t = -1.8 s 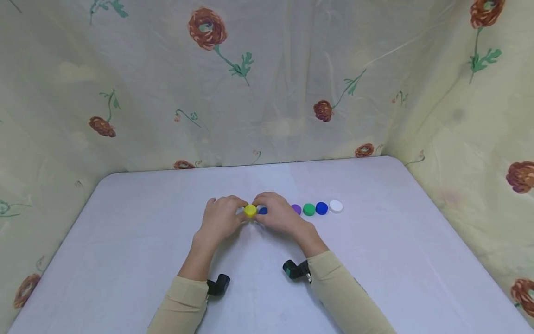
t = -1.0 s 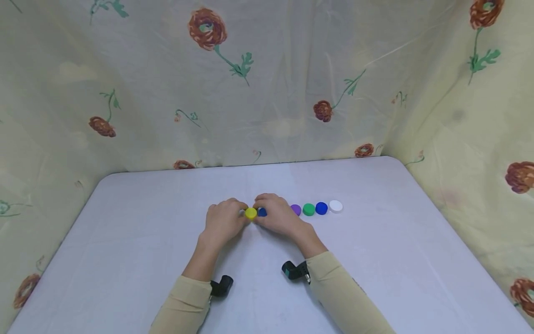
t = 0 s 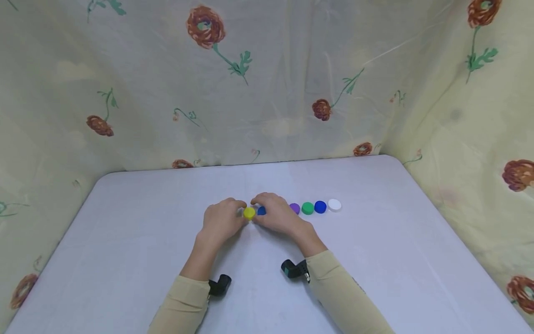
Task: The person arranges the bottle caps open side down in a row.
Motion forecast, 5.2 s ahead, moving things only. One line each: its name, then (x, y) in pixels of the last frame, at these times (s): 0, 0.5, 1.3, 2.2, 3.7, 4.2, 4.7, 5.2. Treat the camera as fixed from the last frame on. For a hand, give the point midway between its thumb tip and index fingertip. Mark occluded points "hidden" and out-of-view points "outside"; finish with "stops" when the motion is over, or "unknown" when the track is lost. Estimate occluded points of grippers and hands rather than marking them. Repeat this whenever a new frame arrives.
left hand: (254, 210) (252, 210) (242, 211) (235, 212) stops
right hand: (259, 207) (257, 207) (248, 208) (241, 210) stops

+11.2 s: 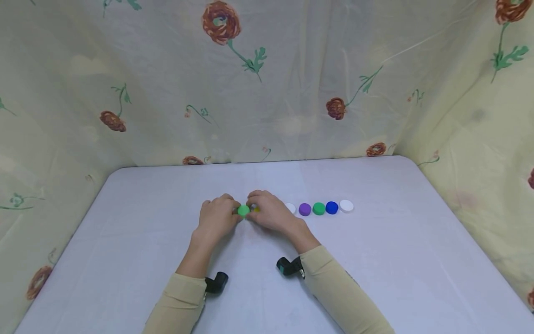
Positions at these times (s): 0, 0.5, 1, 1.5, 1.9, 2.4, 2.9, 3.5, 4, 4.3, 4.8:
left hand: (249, 210) (249, 210) (249, 210) (248, 210) (244, 210) (241, 211) (235, 211) stops
right hand: (254, 208) (254, 208) (253, 207) (251, 208) (250, 208) (246, 206) (241, 207) (233, 209) stops

